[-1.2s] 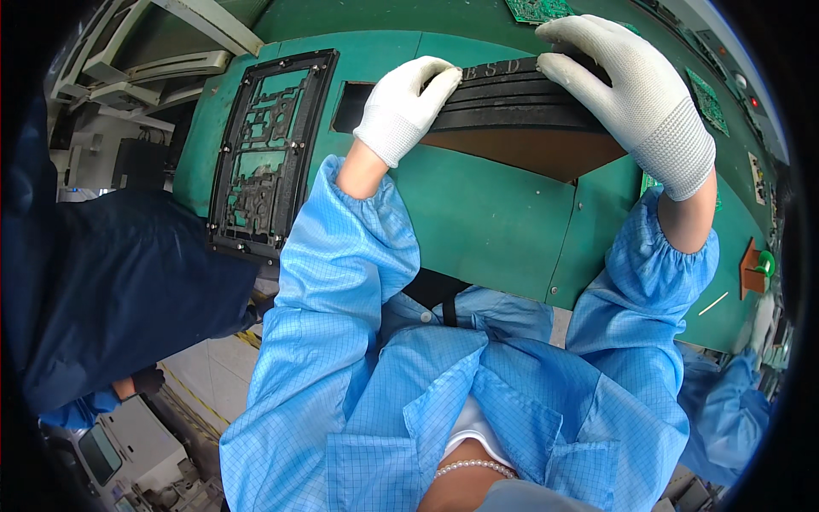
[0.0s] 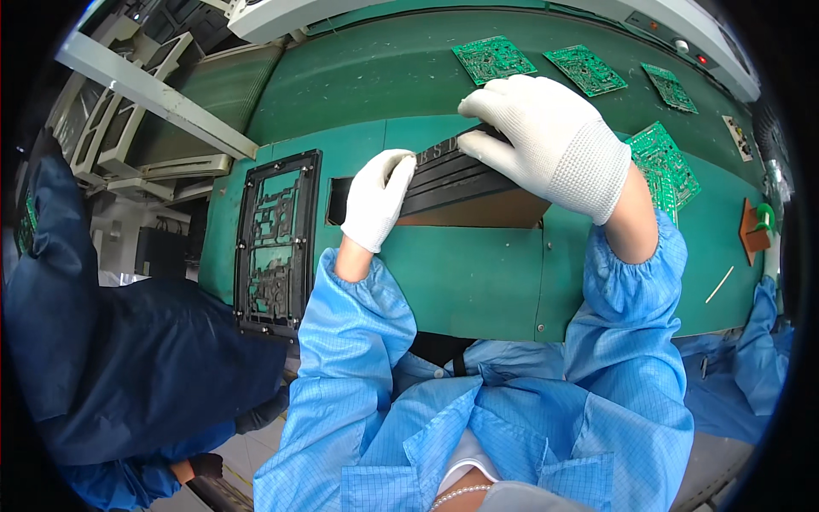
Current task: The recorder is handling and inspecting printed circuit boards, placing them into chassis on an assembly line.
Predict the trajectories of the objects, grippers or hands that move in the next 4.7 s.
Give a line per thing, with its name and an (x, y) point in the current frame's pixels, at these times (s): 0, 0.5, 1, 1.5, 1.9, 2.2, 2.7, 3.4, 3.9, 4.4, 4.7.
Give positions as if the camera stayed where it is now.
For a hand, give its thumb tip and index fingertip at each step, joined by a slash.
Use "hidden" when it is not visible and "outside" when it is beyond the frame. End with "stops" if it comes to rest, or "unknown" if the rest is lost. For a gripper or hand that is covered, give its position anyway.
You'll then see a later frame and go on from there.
right hand: (475, 140)/(480, 114) (482, 135)/(483, 111) (473, 132)/(482, 110) (480, 133)/(483, 111) (481, 132)/(484, 109) (482, 129)/(484, 105) (486, 125)/(485, 100) stops

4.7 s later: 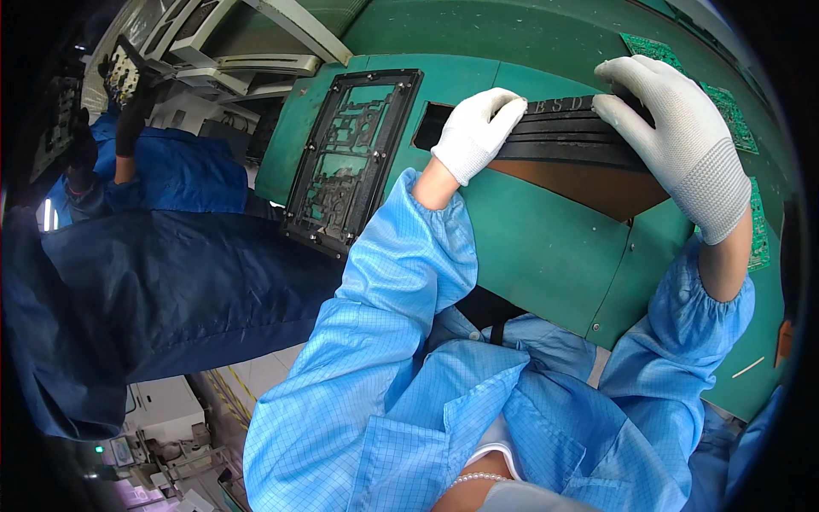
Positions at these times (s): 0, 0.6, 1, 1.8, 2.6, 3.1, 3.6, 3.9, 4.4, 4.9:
right hand: (609, 99)/(608, 70) (592, 98)/(597, 67) (596, 98)/(600, 70) unknown

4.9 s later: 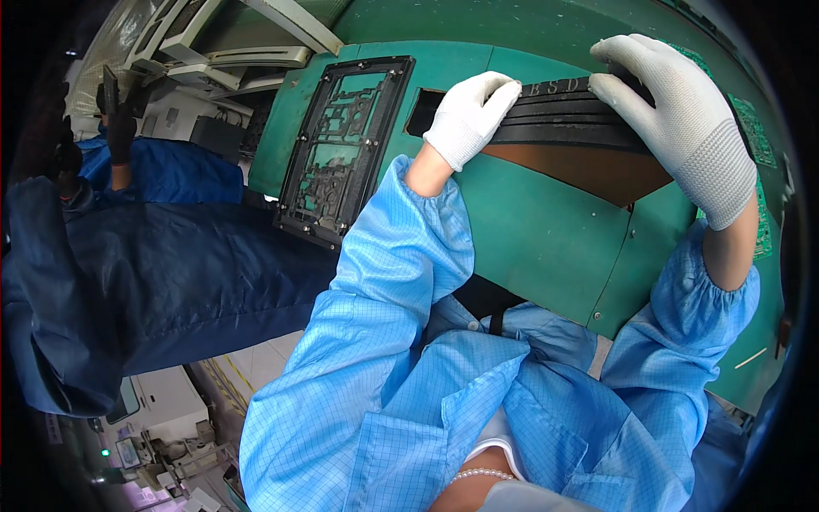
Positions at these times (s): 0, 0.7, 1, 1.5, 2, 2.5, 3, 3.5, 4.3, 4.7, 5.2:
left hand: (513, 90)/(510, 87) (512, 89)/(508, 87) (521, 93)/(515, 89) (513, 87)/(511, 88) (505, 93)/(502, 90) (518, 92)/(517, 93) (518, 86)/(516, 85) (497, 97)/(499, 96) (503, 90)/(501, 91) stops

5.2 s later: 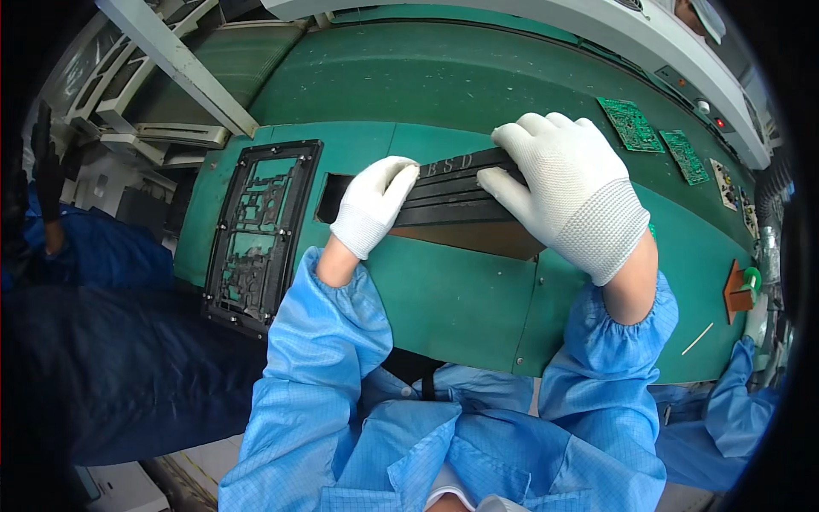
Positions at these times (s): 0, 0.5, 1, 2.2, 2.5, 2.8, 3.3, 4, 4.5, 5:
right hand: (493, 174)/(513, 152) (491, 173)/(509, 147) (490, 169)/(508, 146) (489, 168)/(507, 145) (489, 168)/(507, 144) (491, 170)/(509, 145) (482, 194)/(488, 160) (499, 457)/(431, 456) (554, 503)/(471, 496) (548, 476)/(435, 485)

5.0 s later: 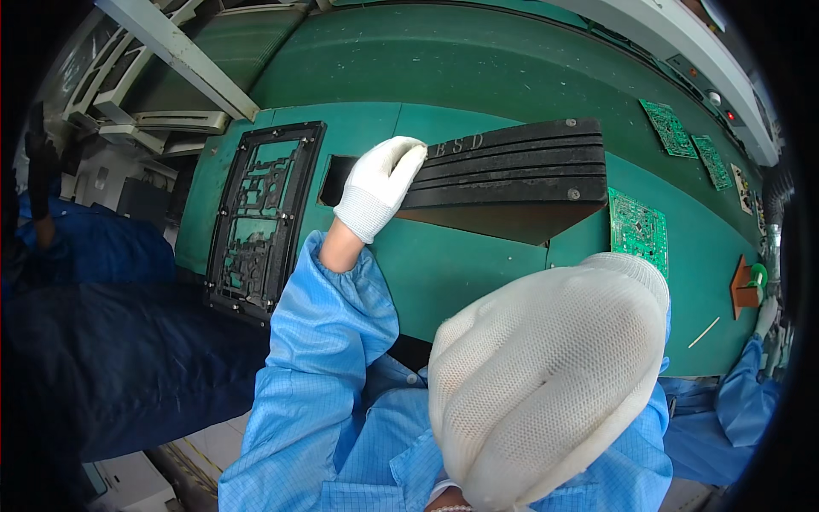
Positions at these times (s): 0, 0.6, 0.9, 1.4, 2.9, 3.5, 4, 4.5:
right hand: (555, 485)/(435, 498) (602, 461)/(535, 456) (604, 447)/(538, 432) (568, 423)/(491, 389) unknown

